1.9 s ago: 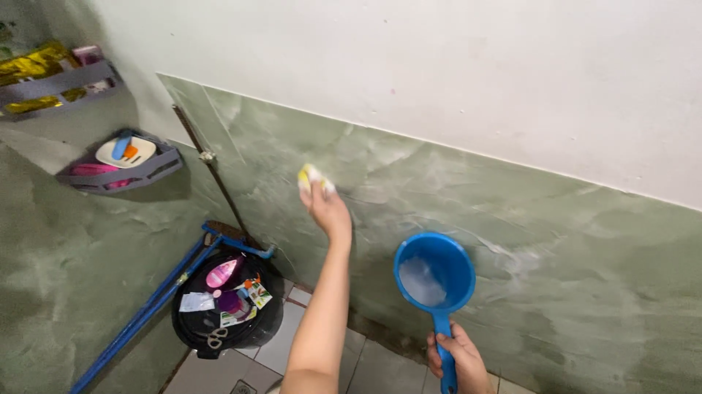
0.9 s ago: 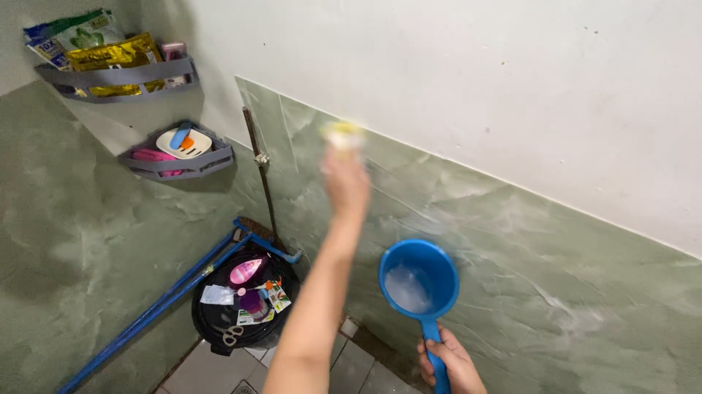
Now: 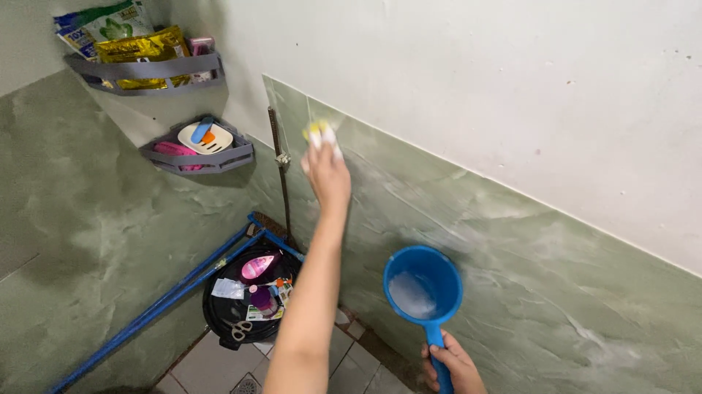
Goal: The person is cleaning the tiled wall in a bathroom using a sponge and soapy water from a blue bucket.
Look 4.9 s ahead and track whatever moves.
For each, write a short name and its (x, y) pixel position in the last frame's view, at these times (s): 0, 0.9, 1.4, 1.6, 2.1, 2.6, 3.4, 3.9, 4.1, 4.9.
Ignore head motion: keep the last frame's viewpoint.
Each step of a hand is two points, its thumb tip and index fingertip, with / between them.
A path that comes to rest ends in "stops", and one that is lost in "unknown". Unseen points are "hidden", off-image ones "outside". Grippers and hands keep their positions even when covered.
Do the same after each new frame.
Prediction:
yellow soapy sponge: (319, 134) (358, 237) (387, 230) (412, 216) (419, 216) (419, 222) (484, 255) (489, 260) (574, 303) (598, 263)
blue plastic water dipper: (422, 287) (449, 309) (489, 322) (494, 334) (526, 356) (560, 370) outside outside outside outside
left hand: (337, 158)/(333, 138) (365, 239)/(360, 231) (394, 241)/(387, 230) (419, 229)/(411, 218) (430, 230)/(417, 213) (433, 238)/(417, 214) (494, 273)/(479, 252) (503, 276)/(493, 254) (563, 315)/(565, 308) (614, 294)/(628, 272)
right hand: (435, 348)/(428, 332) (453, 375)/(449, 366) (486, 391)/(478, 385) outside/(482, 393) outside outside outside outside outside outside

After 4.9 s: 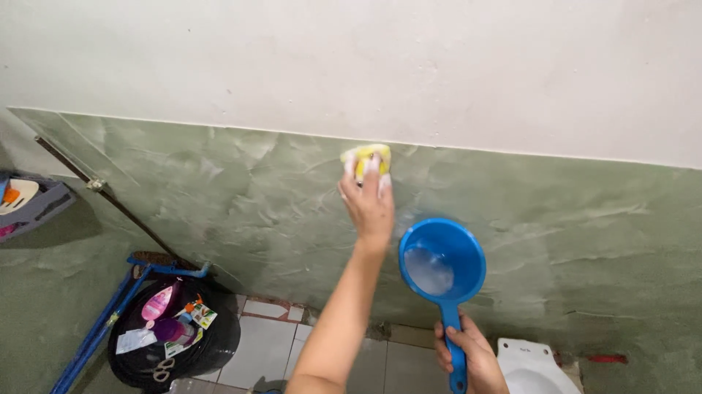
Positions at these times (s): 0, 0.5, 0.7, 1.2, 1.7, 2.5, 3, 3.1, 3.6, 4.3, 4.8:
yellow soapy sponge: (367, 161) (296, 147) (239, 149) (319, 153) (360, 154) (278, 140) (267, 149) (292, 161) (308, 194) (404, 212) (443, 213)
blue plastic water dipper: (442, 263) (424, 255) (414, 254) (411, 252) (416, 255) (407, 254) (395, 251) (392, 248) (387, 250) (456, 268) (480, 289)
left hand: (389, 180)/(385, 159) (309, 164)/(297, 145) (261, 161)/(235, 145) (339, 167)/(322, 146) (377, 174)/(370, 150) (297, 156)/(289, 133) (284, 163)/(262, 155) (307, 178)/(305, 162) (320, 208)/(313, 194) (404, 223)/(407, 213) (442, 222)/(448, 215)
right hand: (450, 329)/(443, 312) (436, 316)/(429, 304) (428, 312)/(424, 297) (424, 306)/(420, 293) (427, 310)/(424, 296) (420, 307)/(416, 294) (411, 309)/(404, 305) (407, 307)/(401, 305) (403, 304)/(397, 304) (463, 329)/(452, 324) (477, 352)/(472, 339)

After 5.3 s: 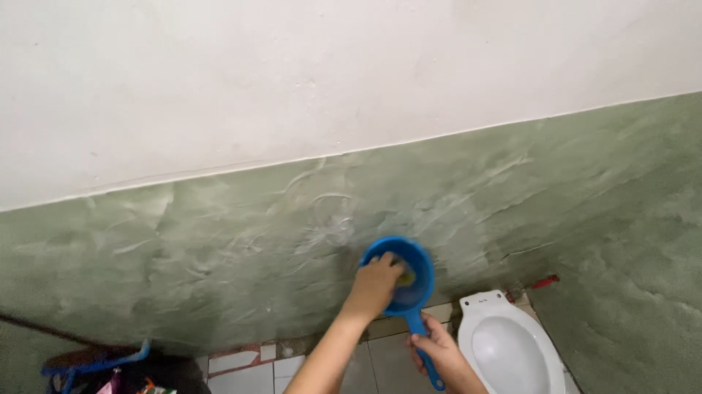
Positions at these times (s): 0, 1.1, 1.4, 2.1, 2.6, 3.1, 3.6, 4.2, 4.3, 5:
yellow soapy sponge: (403, 275) (441, 185) (383, 175) (494, 158) (428, 160) (494, 137) (354, 171) (445, 145) (384, 157) (435, 195)
blue plastic water dipper: (397, 277) (461, 257) (473, 250) (518, 232) (527, 232) (527, 227) (511, 228) (524, 226) (516, 226) (548, 226)
left hand: (389, 284)/(401, 272) (442, 200)/(444, 187) (402, 183)/(386, 173) (493, 170)/(492, 158) (443, 164)/(433, 151) (506, 150)/(509, 135) (374, 179)/(355, 166) (457, 156)/(456, 142) (398, 164)/(377, 158) (444, 206)/(448, 195)
right hand: (414, 335)/(413, 316) (484, 309)/(474, 299) (503, 300)/(489, 290) (541, 284)/(529, 281) (551, 283)/(537, 283) (550, 278)/(535, 269) (537, 279)/(524, 276) (545, 275)/(534, 274) (539, 277)/(528, 276) (566, 277)/(550, 268)

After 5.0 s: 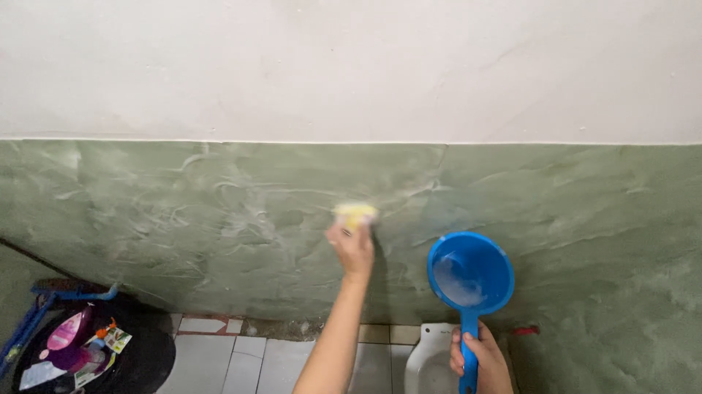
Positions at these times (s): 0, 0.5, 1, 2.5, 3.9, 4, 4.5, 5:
yellow soapy sponge: (354, 214) (379, 233) (351, 215) (250, 192) (292, 226) (248, 208) (243, 193) (347, 214)
blue plastic water dipper: (471, 275) (467, 270) (449, 263) (406, 261) (403, 269) (408, 267) (410, 263) (439, 274)
left hand: (363, 227)/(365, 217) (380, 248)/(385, 239) (348, 226)/(341, 220) (265, 205)/(253, 192) (296, 231)/(293, 228) (266, 216)/(253, 205) (263, 206)/(255, 193) (351, 224)/(350, 219)
right hand: (466, 333)/(462, 319) (464, 332)/(459, 319) (449, 322)/(445, 313) (402, 321)/(402, 313) (401, 332)/(399, 322) (404, 327)/(398, 329) (408, 321)/(406, 315) (434, 335)/(434, 331)

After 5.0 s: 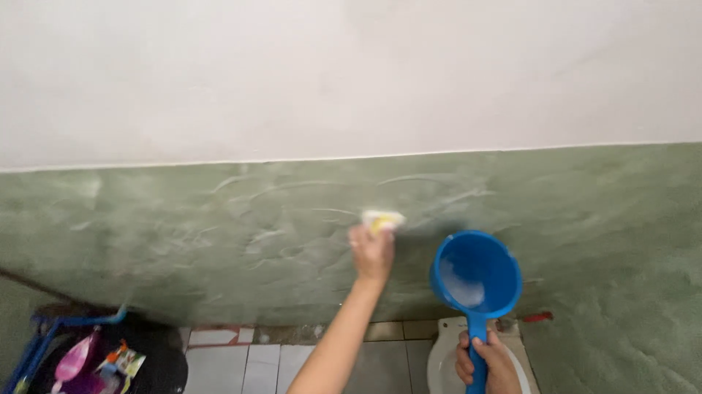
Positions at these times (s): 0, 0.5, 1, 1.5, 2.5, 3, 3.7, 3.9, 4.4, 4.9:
yellow soapy sponge: (382, 221) (428, 231) (357, 230) (361, 240) (428, 245) (424, 245) (424, 254) (430, 231) (362, 253) (321, 254)
blue plastic water dipper: (476, 276) (494, 284) (490, 291) (501, 293) (512, 291) (510, 290) (513, 291) (503, 287) (491, 284) (485, 279)
left hand: (386, 231)/(386, 227) (426, 246)/(433, 232) (369, 240)/(345, 229) (373, 249)/(368, 242) (435, 257)/(435, 250) (427, 258)/(434, 248) (430, 265)/(431, 258) (435, 243)/(438, 233) (372, 258)/(359, 250) (330, 260)/(311, 254)
right hand: (478, 339)/(476, 334) (490, 346)/(485, 343) (489, 352)/(482, 347) (498, 351)/(489, 350) (519, 350)/(510, 338) (513, 348)/(505, 350) (518, 350)/(510, 347) (511, 346)/(503, 335) (499, 341)/(491, 332) (492, 334)/(485, 325)

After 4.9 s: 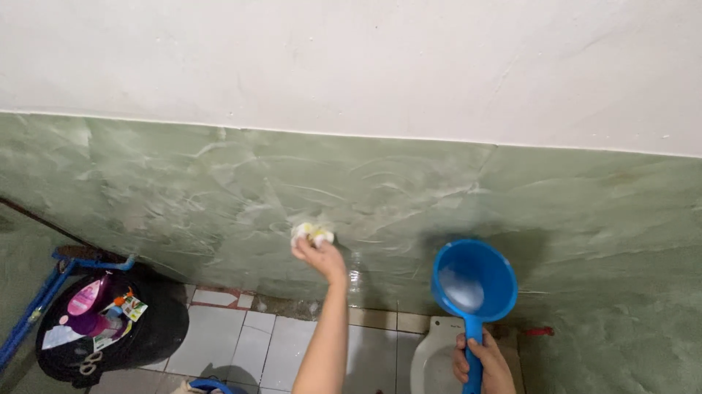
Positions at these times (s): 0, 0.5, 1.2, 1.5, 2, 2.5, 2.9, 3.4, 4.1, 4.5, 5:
yellow soapy sponge: (311, 234) (292, 241) (263, 207) (310, 213) (306, 183) (316, 163) (246, 185) (365, 266) (348, 229) (360, 221) (395, 207)
blue plastic water dipper: (474, 281) (456, 277) (419, 272) (413, 272) (400, 268) (405, 270) (422, 281) (379, 279) (364, 278) (372, 281) (409, 283)
left hand: (319, 241)/(302, 232) (302, 245)/(291, 241) (277, 218)/(255, 204) (313, 226)/(313, 217) (307, 202)/(315, 187) (323, 182)/(325, 167) (264, 198)/(256, 188) (352, 284)/(369, 265) (347, 251)/(342, 223) (352, 240)/(366, 231) (383, 227)/(399, 218)
right hand: (472, 338)/(467, 328) (454, 336)/(449, 334) (416, 329)/(416, 324) (412, 335)/(409, 323) (396, 330)/(397, 310) (401, 332)/(400, 324) (415, 342)/(414, 334) (376, 339)/(380, 320) (368, 334)/(368, 326) (377, 337)/(374, 331) (406, 348)/(406, 337)

